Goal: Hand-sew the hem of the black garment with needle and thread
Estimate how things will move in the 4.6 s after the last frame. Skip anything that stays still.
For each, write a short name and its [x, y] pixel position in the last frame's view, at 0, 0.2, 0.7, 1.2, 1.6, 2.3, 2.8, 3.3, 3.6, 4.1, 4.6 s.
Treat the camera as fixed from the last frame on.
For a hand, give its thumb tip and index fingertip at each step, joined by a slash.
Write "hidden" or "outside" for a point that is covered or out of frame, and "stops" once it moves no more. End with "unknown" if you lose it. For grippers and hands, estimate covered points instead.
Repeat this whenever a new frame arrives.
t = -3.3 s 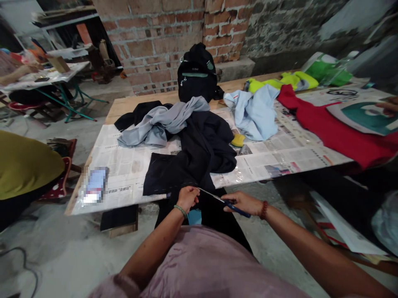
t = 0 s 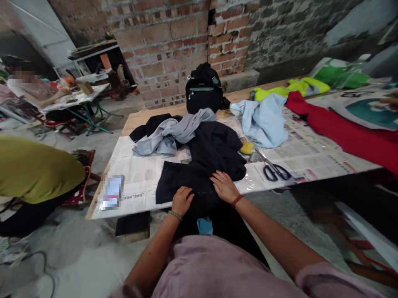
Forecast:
black garment: [200, 168] [201, 168] [203, 166] [204, 167] [203, 167] [204, 170] [203, 170] [201, 175] [196, 175] [195, 166] [200, 158]
left hand: [192, 194]/[193, 190] [192, 191]/[194, 190] [198, 192]/[199, 194] [199, 192]/[198, 192] [191, 193]/[191, 195] [154, 202]/[154, 203] [151, 259]/[153, 262] [162, 239]/[163, 236] [149, 187]/[156, 184] [160, 163]/[161, 163] [150, 173]/[154, 169]
right hand: [216, 184]/[210, 178] [215, 184]/[210, 179] [216, 183]/[211, 178] [216, 184]/[210, 177] [215, 184]/[210, 177] [215, 184]/[211, 178] [215, 185]/[211, 179] [214, 186]/[209, 181] [204, 168]/[199, 166] [208, 161]/[202, 154] [223, 154]/[219, 153]

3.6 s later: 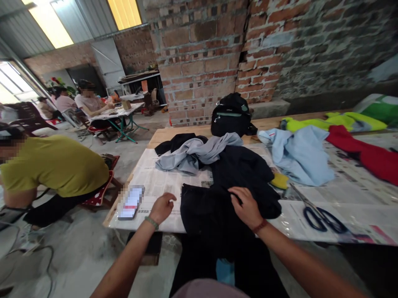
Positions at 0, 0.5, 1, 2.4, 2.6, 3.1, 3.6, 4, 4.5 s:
blue-handled scissors: [316, 213] [316, 213] [316, 213] [316, 213] [312, 207] [312, 206] [326, 218] [341, 232] [317, 257]
black garment: [223, 200] [220, 189] [228, 182] [230, 191] [231, 192] [227, 191] stops
left hand: [170, 203]/[177, 200] [183, 179]/[183, 179] [175, 188]/[179, 185] [189, 228]/[190, 217] [232, 224]/[235, 222] [236, 216]/[238, 216] [233, 215]/[241, 214] [235, 214]/[236, 215] [233, 214]/[234, 218]
right hand: [233, 195]/[227, 191] [234, 187]/[228, 177] [253, 182]/[249, 180] [312, 220]/[303, 211] [327, 221]/[326, 214] [312, 218]/[320, 211] unknown

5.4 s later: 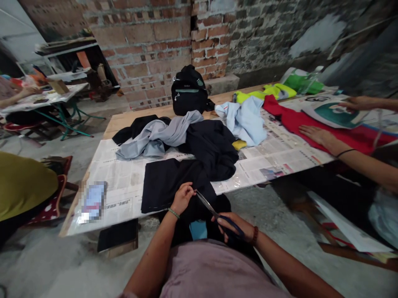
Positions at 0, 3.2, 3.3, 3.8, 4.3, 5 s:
blue-handled scissors: [219, 218] [251, 157] [248, 155] [257, 166] stops
left hand: [193, 190]/[193, 193] [168, 227]/[169, 233] [173, 213]/[177, 214] [182, 199]/[184, 198] [185, 195]/[187, 197] [178, 196]/[181, 197]
right hand: [218, 219]/[214, 222] [252, 165]/[250, 164] [244, 164]/[240, 162] [198, 181]/[192, 175] [201, 183]/[197, 173] unknown

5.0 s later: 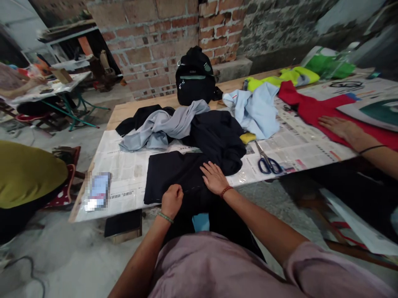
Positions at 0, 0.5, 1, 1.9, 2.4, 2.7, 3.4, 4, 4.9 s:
left hand: [180, 190]/[183, 191] [188, 189]/[190, 191] [191, 192]/[192, 195] [186, 187]/[187, 189] [192, 188]/[193, 190] [191, 189]/[193, 192] [190, 194]/[190, 188] [173, 227]/[175, 220] [184, 196]/[186, 196]

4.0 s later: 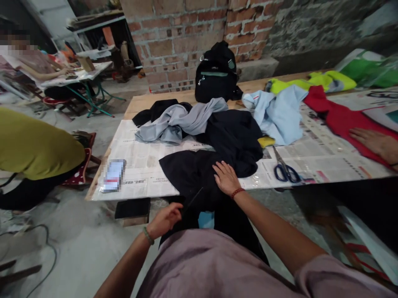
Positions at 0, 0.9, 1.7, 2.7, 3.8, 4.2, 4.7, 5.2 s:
left hand: [182, 218]/[184, 212] [193, 190]/[195, 191] [168, 193]/[170, 194] [191, 193]/[192, 192] [188, 193]/[190, 194] [192, 197]/[195, 196] [150, 224]/[155, 216] unknown

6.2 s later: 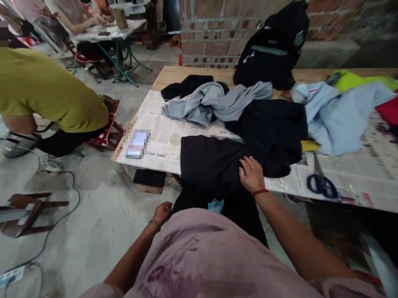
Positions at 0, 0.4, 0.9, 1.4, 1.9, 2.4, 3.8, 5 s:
black garment: [230, 155] [234, 153] [239, 144] [234, 140] [236, 139] [236, 124] [229, 135] [228, 139]
left hand: [170, 207]/[173, 206] [181, 170]/[177, 161] [172, 141]/[170, 132] [193, 151]/[192, 144] [208, 138]/[209, 135] unknown
right hand: [240, 168]/[239, 160] [270, 159]/[267, 154] [274, 133]/[271, 129] [271, 141]/[269, 135] [279, 141]/[272, 138] [270, 145]/[263, 143] [269, 127]/[274, 113] [251, 126]/[247, 122]

